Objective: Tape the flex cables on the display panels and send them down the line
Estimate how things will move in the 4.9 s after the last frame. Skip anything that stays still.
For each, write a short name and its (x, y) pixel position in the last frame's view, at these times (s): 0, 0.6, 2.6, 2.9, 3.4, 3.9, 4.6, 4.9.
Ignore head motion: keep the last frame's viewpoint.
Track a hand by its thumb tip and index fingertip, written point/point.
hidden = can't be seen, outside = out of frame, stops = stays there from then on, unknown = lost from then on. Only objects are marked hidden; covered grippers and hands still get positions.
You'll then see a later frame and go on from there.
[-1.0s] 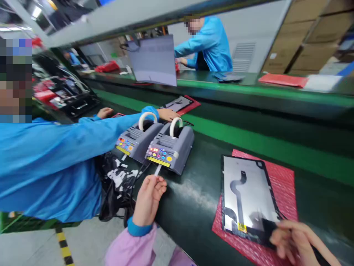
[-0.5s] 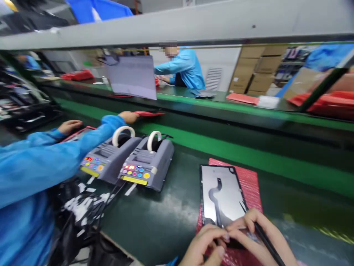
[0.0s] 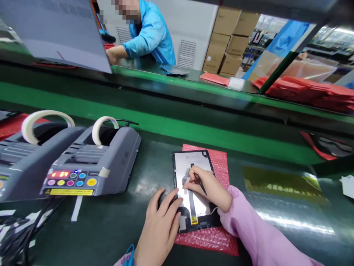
display panel on red bubble sleeve: (329, 146) (329, 146) (302, 136) (302, 138) (227, 164) (190, 187) (194, 189) (194, 189)
black tweezers: (200, 183) (197, 174) hidden hidden (259, 197) (286, 232) (285, 233) (280, 240)
small yellow tape piece: hidden hidden hidden hidden hidden (254, 214) (254, 214) (247, 221)
right hand: (181, 185)/(193, 183) (180, 178)/(191, 173) (263, 124)/(261, 127) (276, 130)/(278, 136) (254, 200)/(236, 191) (271, 217)/(262, 215) (262, 214)/(266, 228) (258, 222)/(262, 236)

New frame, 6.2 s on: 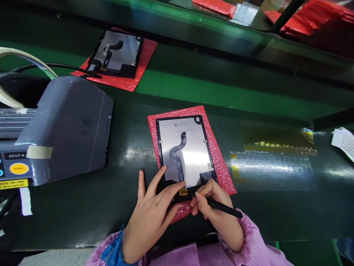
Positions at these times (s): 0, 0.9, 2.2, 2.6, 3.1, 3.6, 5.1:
display panel on red bubble sleeve: (185, 154) (185, 154) (185, 154) (185, 154) (185, 154) (185, 159) (131, 45)
black tweezers: (219, 205) (222, 206) (227, 200) (198, 155) (188, 149) (217, 131) (182, 174)
white tape strip: (26, 201) (26, 201) (182, 211) (176, 160) (171, 156) (172, 155) hidden
white tape strip: hidden hidden (8, 196) (8, 196) (8, 196) (8, 196) outside
left hand: (175, 200)/(185, 185) (176, 201)/(188, 191) (193, 223)/(204, 211) (156, 191)/(172, 179) (164, 185)/(176, 177) (168, 188)/(175, 170) outside/(27, 214)
right hand: (194, 195)/(199, 202) (198, 192)/(203, 200) (191, 208)/(208, 203) (176, 158)/(192, 157) (170, 150)/(182, 151) (202, 125)/(211, 128) (173, 173)/(177, 177)

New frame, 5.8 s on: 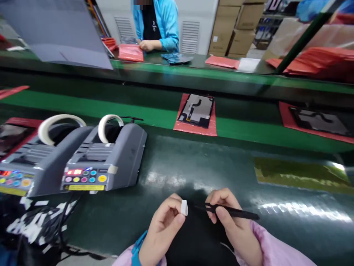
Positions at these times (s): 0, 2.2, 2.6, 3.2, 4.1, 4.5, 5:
display panel on red bubble sleeve: (320, 121) (285, 114) (271, 115) (214, 174) (218, 178) stops
black tweezers: (230, 211) hidden hidden (248, 187) (302, 213) (331, 210) (299, 201)
white tape strip: (184, 208) hidden hidden (159, 183) (224, 215) (225, 218) (223, 220)
right hand: (216, 206)/(209, 208) (282, 126)/(274, 123) (268, 123)/(266, 123) (245, 196)/(233, 196) (281, 209)/(285, 202) (320, 196)/(301, 186) (286, 188)/(281, 194)

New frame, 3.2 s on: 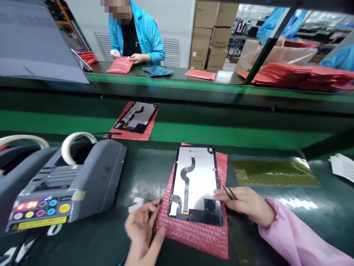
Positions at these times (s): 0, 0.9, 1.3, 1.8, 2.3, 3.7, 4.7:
black tweezers: (229, 194) (280, 211) (301, 205) (275, 200) (282, 205) (228, 215) (228, 218)
white tape strip: (136, 205) (205, 228) (201, 230) (200, 234) (192, 228) (179, 223) (182, 227)
small yellow tape piece: hidden hidden (249, 189) (249, 189) (248, 193) (201, 225) (201, 224)
left hand: (159, 221)/(143, 208) (198, 242)/(213, 224) (197, 249)/(215, 231) (199, 253)/(214, 233) (196, 254)/(204, 225) (182, 246)/(188, 217) (185, 246)/(193, 223)
right hand: (227, 203)/(217, 205) (263, 210)/(266, 202) (290, 192)/(275, 185) (263, 189)/(261, 195) (270, 194)/(266, 200) (214, 214)/(218, 222) (212, 215)/(217, 224)

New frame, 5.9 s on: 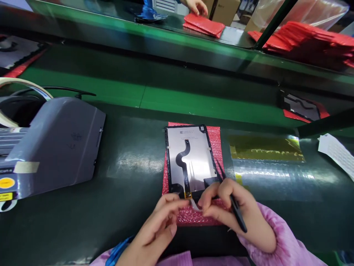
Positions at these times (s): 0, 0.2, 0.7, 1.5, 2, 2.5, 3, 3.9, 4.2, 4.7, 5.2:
display panel on red bubble sleeve: (192, 163) (192, 163) (192, 163) (192, 163) (192, 166) (168, 89) (160, 71) stops
display panel on red bubble sleeve: (301, 107) (301, 107) (301, 107) (301, 107) (301, 107) (301, 107) (267, 98) (180, 186) (186, 184) (185, 179) (185, 179)
black tweezers: (232, 198) (214, 172) (194, 151) (192, 141) (224, 159) (196, 91) (207, 116) (237, 184) (267, 177) (267, 185) (272, 193)
white tape strip: (194, 205) (193, 188) (179, 166) (178, 159) (179, 161) hidden hidden hidden hidden hidden hidden
left hand: (172, 220)/(186, 207) (154, 198)/(165, 187) (157, 186)/(173, 176) (170, 189)/(181, 181) (174, 190)/(177, 169) (153, 168)/(153, 149) (151, 168)/(152, 149) (165, 174)/(166, 162) (165, 174)/(149, 151) (185, 217)/(193, 192) (186, 220)/(188, 190)
right hand: (204, 209)/(230, 209) (192, 186)/(212, 179) (177, 162)/(191, 157) (178, 146)/(194, 137) (210, 158)/(224, 158) (184, 89)/(196, 89) (233, 96)/(236, 93) (227, 202)/(217, 192) (265, 168)/(255, 168) (249, 175)/(251, 180) (251, 182)/(256, 191)

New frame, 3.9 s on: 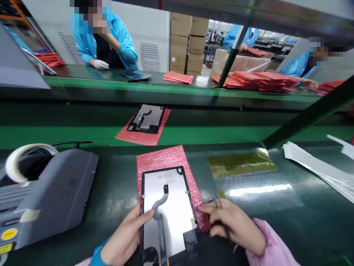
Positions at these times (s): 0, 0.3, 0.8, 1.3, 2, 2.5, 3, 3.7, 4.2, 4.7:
display panel on red bubble sleeve: (167, 214) (173, 212) (175, 209) stops
black tweezers: (218, 203) (246, 192) (249, 201) (252, 207) (206, 257) (205, 258) (204, 260) outside outside outside
white tape strip: (9, 260) (9, 260) (9, 260) (9, 260) (9, 260) (9, 260) (9, 260) (9, 260) (4, 262) (65, 262)
small yellow tape piece: hidden (224, 195) (224, 195) (223, 202) (173, 256) (173, 255) (175, 253) (175, 257) stops
left hand: (154, 205)/(157, 194) (155, 205)/(140, 185) (180, 255)/(182, 220) (179, 256)/(177, 218) outside/(174, 237) outside/(174, 241) outside/(176, 255) outside/(129, 238) (4, 257)/outside outside/(82, 258)
right hand: (212, 224)/(203, 216) (240, 184)/(236, 185) (232, 193)/(237, 198) (233, 200)/(241, 209) (183, 254)/(192, 262) (180, 252)/(190, 262) (180, 253)/(189, 263) (206, 250)/(200, 244) (206, 248)/(199, 254) (188, 255)/(184, 264)

